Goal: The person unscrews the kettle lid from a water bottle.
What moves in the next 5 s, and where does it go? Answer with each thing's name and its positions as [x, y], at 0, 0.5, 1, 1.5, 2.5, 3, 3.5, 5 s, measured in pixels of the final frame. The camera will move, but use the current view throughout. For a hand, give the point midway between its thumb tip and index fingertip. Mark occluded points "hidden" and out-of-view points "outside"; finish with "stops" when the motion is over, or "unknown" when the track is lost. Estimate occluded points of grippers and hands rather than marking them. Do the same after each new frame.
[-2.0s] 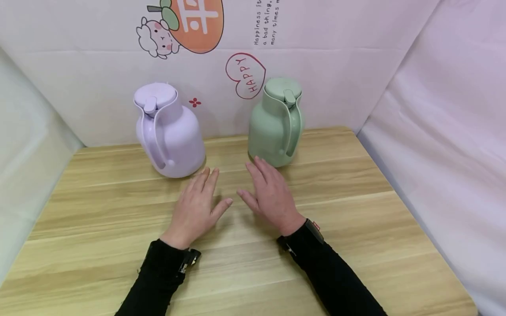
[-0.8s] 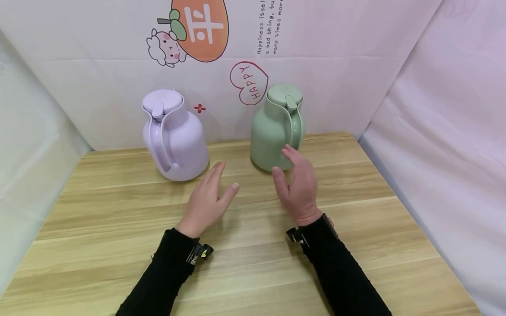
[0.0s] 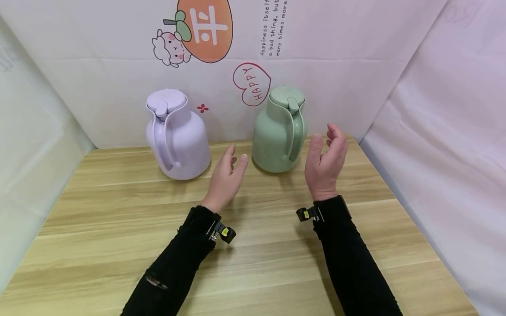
green kettle: [279, 134] [279, 134] [279, 134] [279, 134] [280, 136] [276, 137] [271, 140] [263, 150]
green kettle lid: [288, 96] [288, 96] [288, 96] [288, 96] [287, 98] [283, 99] [277, 101] [266, 110]
left hand: [245, 148] [248, 138] [250, 132] [256, 128] [262, 125] [258, 126] [254, 128] [244, 136]
right hand: [329, 130] [336, 120] [331, 117] [323, 118] [309, 127] [309, 123] [303, 128] [294, 136]

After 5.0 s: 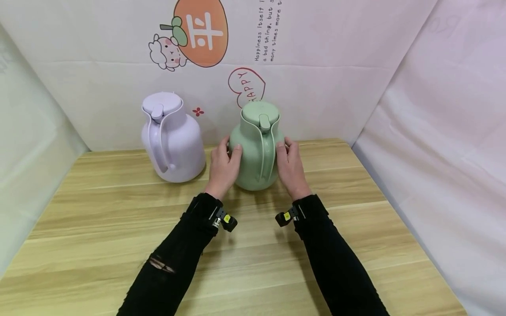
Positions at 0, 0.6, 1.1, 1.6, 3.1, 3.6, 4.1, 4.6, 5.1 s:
green kettle: [257, 152] [255, 156] [254, 160] [253, 164] [253, 170] stops
green kettle lid: [260, 113] [258, 117] [257, 121] [257, 125] [256, 131] stops
left hand: [239, 139] [237, 143] [235, 148] [234, 152] [233, 159] stops
right hand: [287, 139] [285, 143] [283, 147] [284, 150] [285, 157] [286, 157] [288, 155] [293, 156] [275, 168]

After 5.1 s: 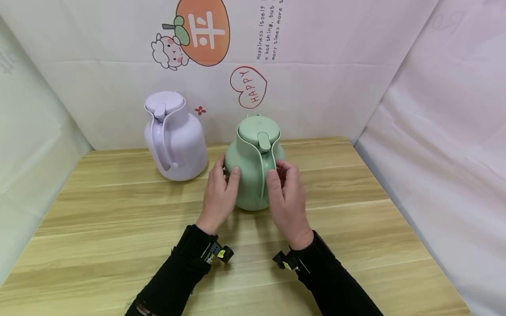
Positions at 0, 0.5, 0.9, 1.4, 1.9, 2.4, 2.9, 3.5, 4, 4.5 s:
right hand: [277, 166] [261, 175] [260, 175] [259, 179] [259, 177] [264, 178] stops

